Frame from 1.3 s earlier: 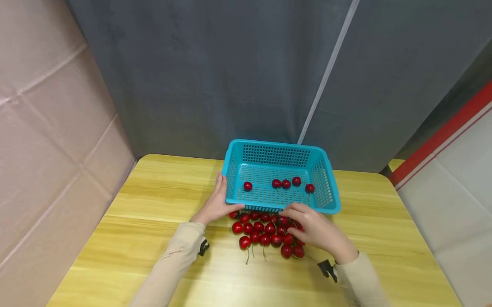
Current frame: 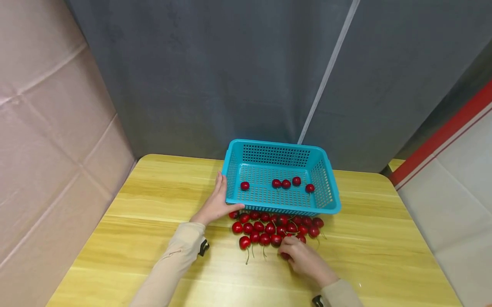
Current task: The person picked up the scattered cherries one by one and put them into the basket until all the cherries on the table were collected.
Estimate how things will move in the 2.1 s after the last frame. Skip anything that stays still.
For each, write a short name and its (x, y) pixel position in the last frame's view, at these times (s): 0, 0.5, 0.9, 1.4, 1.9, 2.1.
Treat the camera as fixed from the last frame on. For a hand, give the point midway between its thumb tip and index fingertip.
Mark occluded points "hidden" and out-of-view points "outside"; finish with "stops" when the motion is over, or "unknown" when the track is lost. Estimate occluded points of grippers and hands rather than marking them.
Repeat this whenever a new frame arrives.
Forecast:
red cherry: (285, 254) (285, 255) (286, 251) (292, 236) (294, 200) (292, 187)
right hand: (283, 259) (282, 260) (284, 256) (290, 241) (292, 206) (289, 191)

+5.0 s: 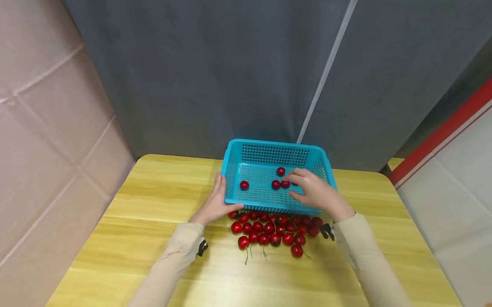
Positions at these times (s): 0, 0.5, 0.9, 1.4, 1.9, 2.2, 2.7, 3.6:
red cherry: (297, 250) (297, 250) (296, 251) (296, 250) (301, 248) (304, 247) (314, 210) (300, 166)
right hand: (285, 190) (290, 242) (294, 262) (295, 260) (296, 259) (300, 252) (311, 216) (298, 169)

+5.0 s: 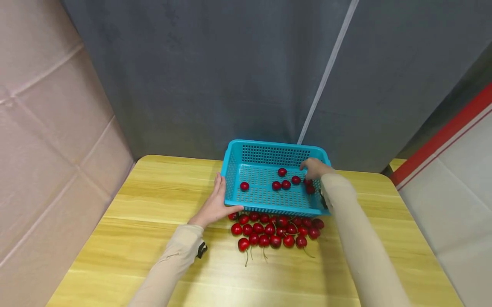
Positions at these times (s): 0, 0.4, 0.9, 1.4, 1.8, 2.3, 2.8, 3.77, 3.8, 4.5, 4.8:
red cherry: (301, 242) (301, 242) (301, 242) (301, 242) (301, 242) (301, 247) (302, 252) (314, 217) (315, 213) (306, 173) (304, 168)
right hand: (305, 174) (305, 172) (308, 193) (307, 237) (304, 247) (300, 252) (300, 255) (311, 221) (311, 218) (304, 176) (301, 170)

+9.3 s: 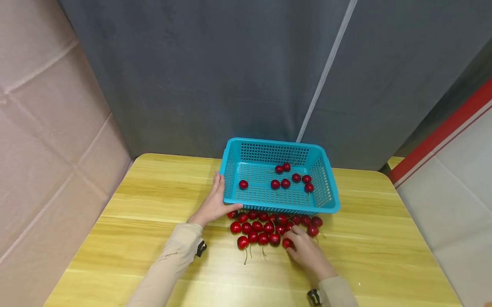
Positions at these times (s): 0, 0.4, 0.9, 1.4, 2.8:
red cherry: (288, 243) (290, 241) (306, 225) (312, 189) (293, 166)
right hand: (285, 246) (288, 243) (304, 228) (310, 193) (291, 169)

